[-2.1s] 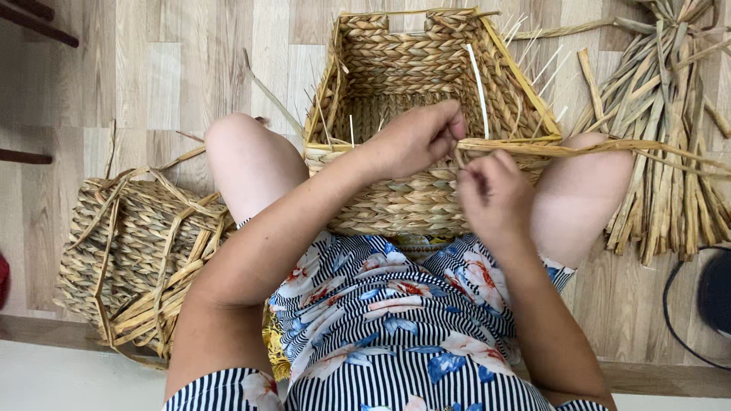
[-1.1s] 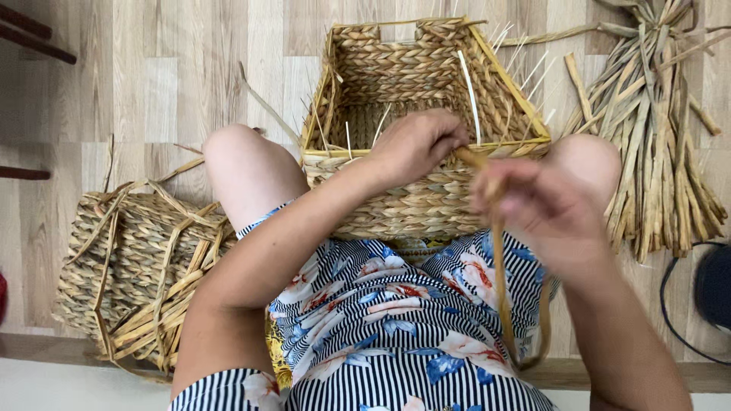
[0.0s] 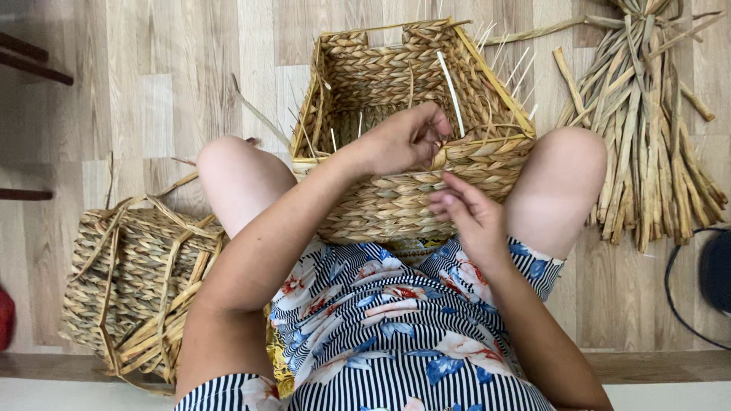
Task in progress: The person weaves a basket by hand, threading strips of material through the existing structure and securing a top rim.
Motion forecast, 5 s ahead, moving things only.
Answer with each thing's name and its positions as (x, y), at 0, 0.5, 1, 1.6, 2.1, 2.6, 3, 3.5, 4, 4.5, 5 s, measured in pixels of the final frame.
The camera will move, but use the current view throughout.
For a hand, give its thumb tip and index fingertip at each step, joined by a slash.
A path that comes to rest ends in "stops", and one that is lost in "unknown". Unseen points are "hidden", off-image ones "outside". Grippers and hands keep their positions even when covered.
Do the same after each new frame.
long dried weaving strand: (428, 143) (449, 181) (601, 91) (486, 135) (508, 158) (545, 146) (591, 131) (594, 134) (580, 97) (559, 103) (472, 80)
left hand: (431, 148)/(446, 133) (430, 165)/(453, 144) (460, 144)/(447, 143) (436, 159)/(436, 151) (445, 169)/(440, 166) (447, 167)/(444, 163) (446, 165)/(437, 165) (436, 166)/(439, 155) (440, 160)/(442, 158) (449, 169)/(448, 168) (447, 169)/(443, 167)
right hand: (448, 197)/(444, 173) (460, 191)/(460, 194) (626, 138)/(618, 119) (484, 191)/(488, 177) (450, 197)/(447, 195) (497, 157)/(493, 150) (611, 122)/(597, 125) (615, 129)/(596, 131) (616, 74)/(605, 59) (668, 41)/(640, 42) (474, 21)/(471, 48)

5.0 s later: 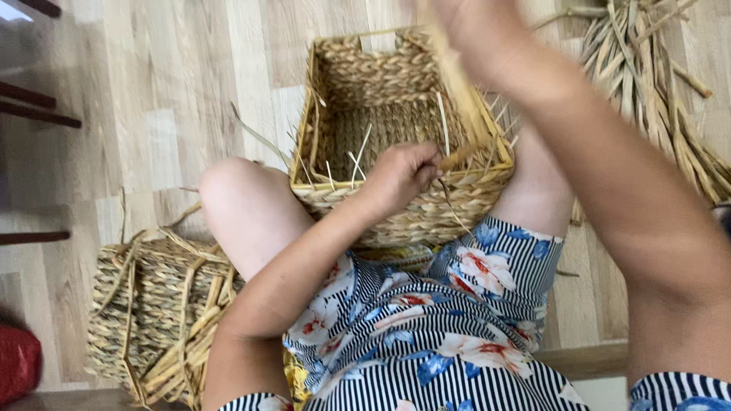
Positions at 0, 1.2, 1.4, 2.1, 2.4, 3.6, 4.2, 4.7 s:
woven basket with yellow rim frame: (394, 137) (394, 133) (394, 132) (390, 135) (388, 133) (392, 135) (384, 125) (381, 127)
long dried weaving strand: (455, 80) (451, 94) (451, 94) (450, 102) (450, 109) (521, 163) (402, 90) (387, 136)
thin white binding strip: (443, 121) (470, 146) (450, 185) (440, 216) (444, 200) stops
left hand: (441, 171)/(436, 169) (443, 165)/(434, 161) (442, 166)/(435, 161) (438, 168)/(441, 163) (432, 164)/(430, 157) (437, 169)/(437, 164) (415, 147)/(403, 124) (430, 186)/(434, 182)
right hand: (448, 22)/(449, 49) (458, 190)/(462, 177) (455, 193)/(455, 182) (442, 184)/(445, 178) (439, 192)/(441, 189) (495, 182)/(500, 187) (470, 170)/(472, 158) (456, 163)/(459, 156)

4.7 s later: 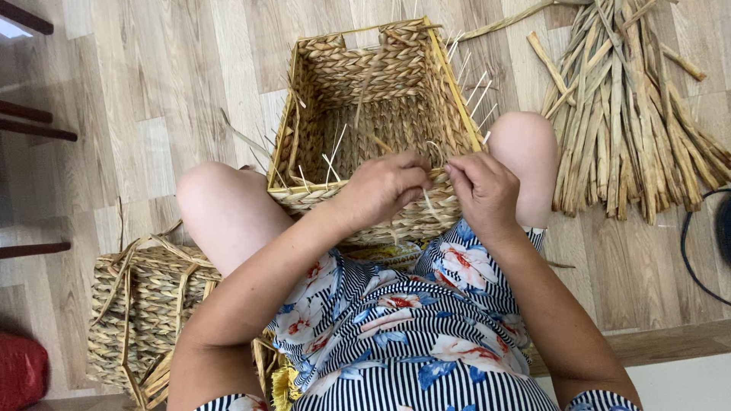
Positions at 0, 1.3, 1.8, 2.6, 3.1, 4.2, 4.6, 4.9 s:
long dried weaving strand: (379, 142) (389, 136) (379, 130) (407, 172) (387, 176) stops
thin white binding strip: (431, 203) (437, 181) (444, 184) (454, 188) (450, 196) (456, 199) (437, 150) (423, 136)
left hand: (425, 190)/(428, 186) (421, 178)/(422, 173) (421, 187)/(425, 176) (417, 164)/(414, 159) (418, 124)/(427, 114) (431, 166)/(431, 163) (421, 146)/(423, 143) (399, 92)/(395, 106)
right hand: (450, 167)/(453, 160) (442, 178)/(437, 167) (442, 196)/(436, 171) (428, 202)/(431, 176) (439, 198)/(443, 188) (450, 189)/(450, 183) (458, 190)/(464, 178) (448, 201)/(449, 193)

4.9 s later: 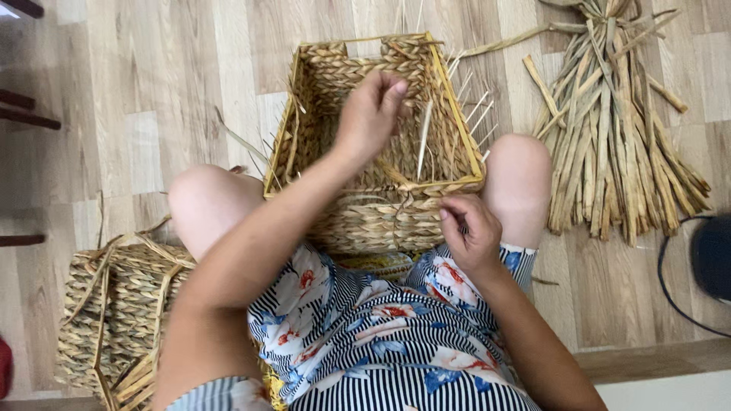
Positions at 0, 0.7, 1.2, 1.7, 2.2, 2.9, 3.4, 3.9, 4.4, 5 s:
long dried weaving strand: (388, 171) (474, 159) (573, 162) (530, 81) (429, 97) (450, 161) (449, 125) (440, 109) (416, 298) (414, 298)
thin white binding strip: (424, 139) (424, 139) (424, 139) (424, 139) (424, 139) (424, 139) (424, 139) (449, 160) (441, 153) (441, 153)
left hand: (403, 97)/(398, 110) (459, 199)/(468, 189) (423, 180)/(415, 180) (424, 184)/(424, 180) (422, 181)/(417, 181) (420, 188)/(425, 180) (427, 185)/(427, 180) (427, 176)/(429, 176) (426, 172)/(429, 149) (428, 173)/(423, 157)
right hand: (445, 208)/(448, 199) (449, 202)/(446, 179) (614, 158)/(604, 167) unknown

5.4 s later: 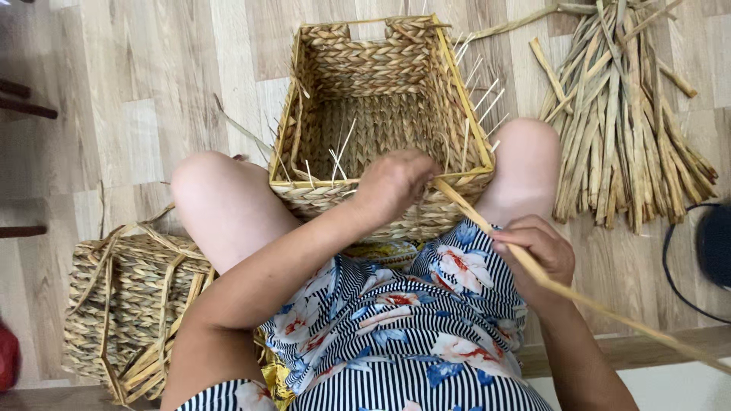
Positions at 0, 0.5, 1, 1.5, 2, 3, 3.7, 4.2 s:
long dried weaving strand: (560, 291) (455, 89) (435, 83) (436, 150) (435, 113) (481, 224) (511, 152) (496, 79)
left hand: (433, 168)/(436, 172) (434, 178)/(423, 176) (436, 180)/(430, 178) (434, 175)/(440, 162) (435, 167)/(429, 168) (434, 167)/(425, 161) (449, 172)/(442, 177) (447, 179)/(450, 174)
right hand: (497, 228)/(496, 230) (451, 50)/(447, 32) outside (433, 151)/(425, 150) (445, 161)/(451, 173) (479, 230)/(469, 231) (527, 149)/(510, 131) (537, 13)/outside

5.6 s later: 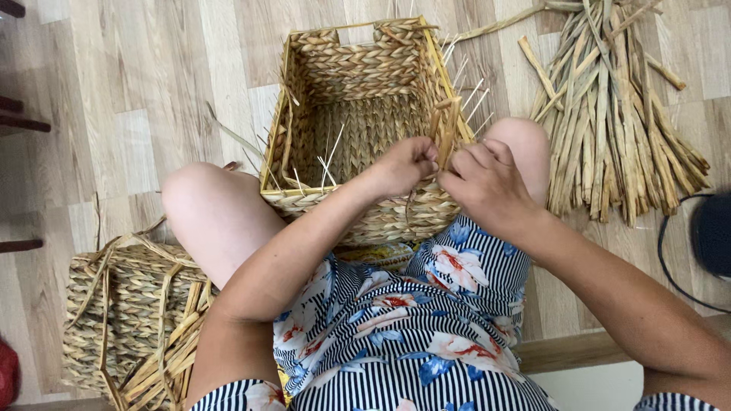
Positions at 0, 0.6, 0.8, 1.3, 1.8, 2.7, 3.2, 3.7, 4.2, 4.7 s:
long dried weaving strand: (448, 120) (445, 158) (447, 157) (445, 159) (485, 279) (524, 252) (446, 192) (442, 81) (459, 162) (452, 126)
thin white binding strip: hidden (460, 169) (464, 168) (474, 164) stops
left hand: (432, 169)/(432, 167) (430, 167)/(426, 160) (430, 167)/(428, 156) (430, 164)/(429, 148) (430, 164)/(429, 149) (432, 173)/(441, 168) (440, 168)/(437, 163) (443, 177)/(442, 173) (441, 175)/(449, 166) (448, 166)/(445, 167)
right hand: (453, 184)/(446, 180) (474, 169)/(475, 163) (466, 147)/(473, 147) (481, 172)/(489, 164) (513, 344)/(497, 329) (493, 215)/(488, 222) (467, 135)/(453, 125) unknown

